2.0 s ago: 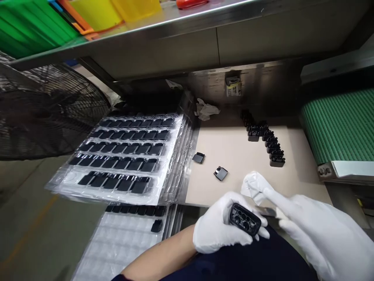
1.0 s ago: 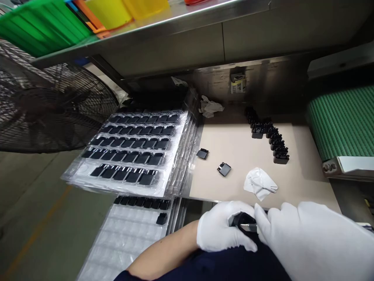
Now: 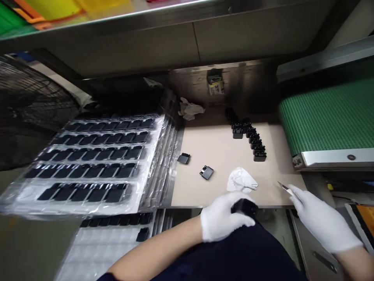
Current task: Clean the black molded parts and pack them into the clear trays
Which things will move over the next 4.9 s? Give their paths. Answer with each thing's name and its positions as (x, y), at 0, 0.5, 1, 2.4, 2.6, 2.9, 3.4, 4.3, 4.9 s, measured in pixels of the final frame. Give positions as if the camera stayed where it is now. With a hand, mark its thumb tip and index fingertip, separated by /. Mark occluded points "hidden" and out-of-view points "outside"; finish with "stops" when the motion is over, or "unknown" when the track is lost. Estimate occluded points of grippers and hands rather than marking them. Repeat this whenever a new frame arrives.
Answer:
black molded part: (245, 208) (255, 187) (265, 170) (263, 165) stops
black molded part: hidden outside outside outside outside (293, 120) (264, 190) (260, 212) (259, 219)
utility knife: (290, 192) (306, 187) stops
white wiping cloth: (241, 180) (241, 180) (249, 186) hidden hidden hidden (248, 178) stops
left hand: (262, 233)/(257, 212) (261, 179)/(256, 184) (263, 181)/(257, 179) unknown
right hand: (294, 198)/(289, 188) (279, 188)/(273, 177) (259, 170)/(262, 168) outside outside (306, 112)/(289, 107) (281, 193)/(271, 167) (275, 211)/(285, 222) (288, 234)/(271, 223)

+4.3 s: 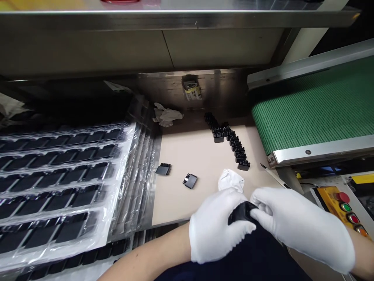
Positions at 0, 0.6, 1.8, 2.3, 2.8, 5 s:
black molded part: (243, 212) (242, 220) hidden (219, 144) stops
white wiping cloth: (231, 181) (231, 181) (227, 183) (225, 169) hidden (222, 154)
left hand: (256, 227)/(251, 212) (252, 247)/(246, 214) unknown
right hand: (255, 210)/(264, 218) (265, 230)/(251, 223) (235, 194)/(228, 184) unknown

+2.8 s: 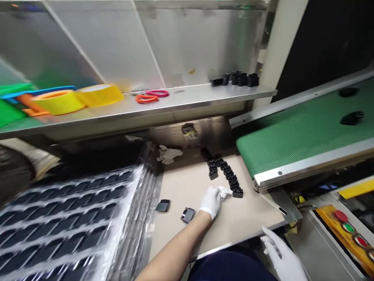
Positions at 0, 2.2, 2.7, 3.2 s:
black molded part: (217, 82) (217, 82) (218, 81) (211, 94)
right hand: (264, 241)/(261, 229) (262, 202)/(257, 194) unknown

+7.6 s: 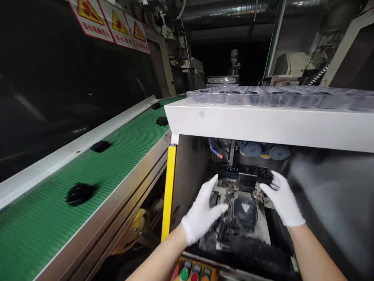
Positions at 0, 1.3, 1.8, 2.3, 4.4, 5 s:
black molded part: (233, 172) hidden outside hidden hidden hidden
black molded part: hidden hidden hidden hidden (176, 244) (230, 166)

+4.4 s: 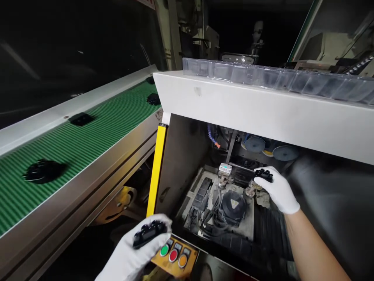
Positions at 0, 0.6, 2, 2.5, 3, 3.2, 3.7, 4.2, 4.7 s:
black molded part: (150, 233) (225, 160) hidden hidden hidden hidden hidden hidden hidden
left hand: (170, 233)/(168, 224) (238, 165)/(234, 164) unknown

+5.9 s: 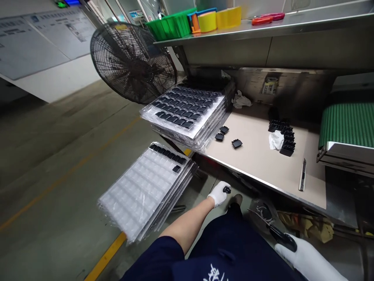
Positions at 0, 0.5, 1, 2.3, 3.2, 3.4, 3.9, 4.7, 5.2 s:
white wiping cloth: (276, 140) (276, 140) (276, 140) (276, 140) (273, 137) (269, 133) (245, 143) (250, 153) (251, 153)
black molded part: (227, 190) (222, 187) (217, 179) (220, 143) (202, 143) (206, 141) (232, 136) (239, 156) (239, 158)
black air blow gun: (283, 237) (277, 235) (272, 233) hidden hidden hidden hidden hidden hidden
left hand: (230, 189)/(229, 187) (222, 183)/(222, 182) (223, 179)/(222, 177) (222, 140)/(225, 144) (204, 144)/(209, 146) (208, 143)/(213, 144) (240, 135)/(242, 140) (250, 153)/(249, 159) (249, 156)/(246, 162)

